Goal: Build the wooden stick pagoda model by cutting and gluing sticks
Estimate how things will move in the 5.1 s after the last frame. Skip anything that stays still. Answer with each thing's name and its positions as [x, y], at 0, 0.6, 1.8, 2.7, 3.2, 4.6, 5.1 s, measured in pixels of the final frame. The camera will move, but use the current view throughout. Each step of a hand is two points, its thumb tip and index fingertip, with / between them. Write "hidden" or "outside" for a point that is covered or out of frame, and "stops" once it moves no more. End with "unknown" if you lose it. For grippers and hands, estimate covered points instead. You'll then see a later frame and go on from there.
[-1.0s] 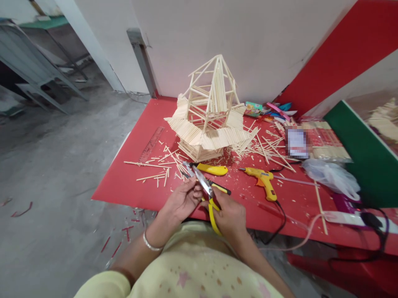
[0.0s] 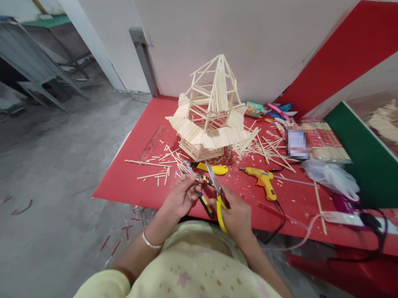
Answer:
scissors with yellow and red loop handles: [219, 195] [213, 198] [211, 198] [211, 200] [213, 198] [218, 187] [219, 190]
short wooden stick piece: [195, 180] [194, 177] [193, 181] [193, 182] [198, 177] [202, 167] [206, 169]
left hand: [196, 176]/[195, 178] [198, 181]/[197, 178] [201, 183]/[199, 184] [200, 184]/[199, 185] [202, 181]/[200, 182] [209, 169]/[206, 170] [209, 171]/[207, 172]
right hand: [214, 200]/[220, 185] [210, 204]/[215, 185] [209, 202]/[213, 187] [209, 204]/[212, 188] [209, 202]/[212, 188] [214, 193]/[216, 174] [216, 195]/[216, 184]

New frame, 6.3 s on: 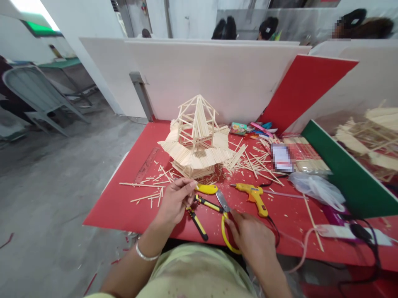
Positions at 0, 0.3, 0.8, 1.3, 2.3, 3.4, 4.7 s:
short wooden stick piece: [195, 182] [195, 168] [191, 138] [191, 136] [193, 135] [193, 135] [191, 142]
left hand: [196, 183]/[194, 186] [194, 163]/[192, 168] [186, 134]/[188, 139] [191, 130]/[186, 141] [195, 130]/[191, 139] [194, 131]/[191, 139] [187, 143]/[186, 146]
right hand: [229, 216]/[229, 210] [201, 177]/[200, 168] [200, 148]/[199, 143] [197, 145]/[196, 141] [198, 143]/[196, 136] [198, 143]/[196, 135] [196, 154]/[194, 144]

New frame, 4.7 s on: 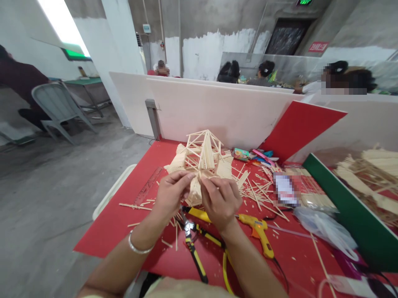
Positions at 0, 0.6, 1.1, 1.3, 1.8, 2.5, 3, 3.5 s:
yellow utility knife: [199, 214] [199, 214] [199, 214] [199, 214] [194, 212] [194, 238] [195, 241] [196, 246]
short wooden stick piece: [198, 175] [197, 228] [182, 227] [179, 227] [175, 226] [177, 226] [177, 232] [178, 236]
left hand: [195, 176]/[193, 178] [195, 226]/[196, 228] [181, 230]/[183, 229] [179, 229]/[180, 230] [175, 227]/[175, 229] [179, 228]/[179, 231] [181, 232]/[180, 234] [183, 235]/[183, 240]
right hand: [203, 187]/[202, 179] [203, 246]/[200, 235] [194, 248]/[198, 232] [196, 236]/[198, 223] [203, 217]/[198, 207] [202, 253]/[203, 233] [204, 256]/[203, 235] [204, 260]/[202, 238]

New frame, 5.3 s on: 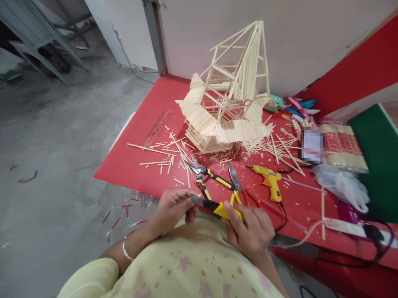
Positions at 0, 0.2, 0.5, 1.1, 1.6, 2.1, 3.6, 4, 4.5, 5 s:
yellow utility knife: [219, 209] [292, 201] [216, 205] [216, 206] [216, 218] [225, 195] [217, 167] [208, 158] [219, 174] [215, 185]
short wooden stick piece: [192, 197] [185, 189] [192, 190] [192, 193] [188, 205] [184, 193] [199, 169] [192, 169] [192, 168] [198, 177]
left hand: [196, 198]/[193, 207] [186, 192]/[186, 198] [196, 190]/[197, 196] [198, 194]/[199, 201] [194, 206]/[194, 215] [183, 195]/[184, 198] [201, 167]/[197, 170] [194, 169]/[194, 173] [196, 166]/[193, 172] [203, 178]/[200, 184]
right hand: [238, 217]/[239, 201] [263, 211]/[272, 194] [223, 216]/[221, 201] [223, 219]/[221, 202] [222, 227]/[223, 213] [233, 205]/[235, 188] [208, 183]/[209, 176] [212, 165]/[216, 156] [217, 177]/[216, 167] [215, 193]/[211, 177]

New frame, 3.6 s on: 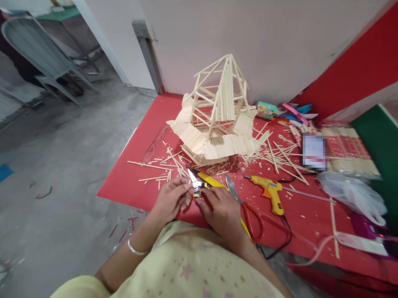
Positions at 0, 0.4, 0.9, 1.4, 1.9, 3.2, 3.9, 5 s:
yellow utility knife: [211, 181] [202, 172] [212, 189] [210, 200] [211, 202] [211, 203] [221, 189] [221, 189]
yellow hot glue gun: [269, 188] [269, 188] [269, 188] [269, 188] [269, 188] [269, 188] [269, 188] [337, 167]
short wooden stick piece: [191, 185] [186, 185] [186, 184] [193, 193] [193, 194] [187, 195] [208, 183] [196, 151]
left hand: [192, 184]/[190, 187] [187, 185]/[188, 188] [189, 182]/[187, 187] [197, 193]/[195, 200] [195, 195]/[197, 204] [188, 197]/[190, 207] [208, 189]/[210, 188] [194, 158]/[198, 159]
right hand: [203, 198]/[204, 190] [207, 179]/[211, 169] [211, 192]/[210, 181] [211, 208]/[205, 192] [215, 213]/[209, 196] [212, 213]/[206, 198] [222, 195]/[218, 184] [293, 187]/[321, 185]

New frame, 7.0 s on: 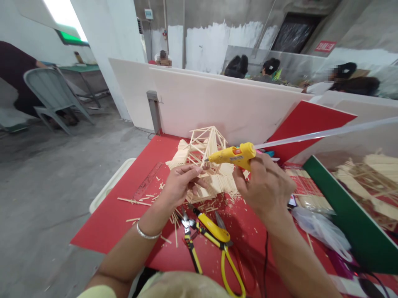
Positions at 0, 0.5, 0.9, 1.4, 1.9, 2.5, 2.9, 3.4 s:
yellow hot glue gun: [236, 156] [236, 158] [237, 160] [235, 160] [238, 162] [277, 226] [259, 234] [259, 234]
short wooden stick piece: [203, 167] [203, 168] [203, 168] [202, 168] [204, 169] [206, 184] [214, 194] [211, 189]
left hand: [203, 170]/[203, 174] [202, 170]/[203, 174] [202, 169]/[204, 174] [201, 170]/[202, 174] [201, 171]/[202, 174] [207, 190]/[207, 190] [215, 197]/[217, 200] [209, 193]/[215, 188]
right hand: [241, 167]/[248, 157] [242, 169]/[247, 158] [242, 170]/[248, 160] [241, 171]/[245, 161] [242, 172]/[248, 163] [272, 238]/[277, 241] [245, 219]/[239, 214] [214, 187]/[211, 189]

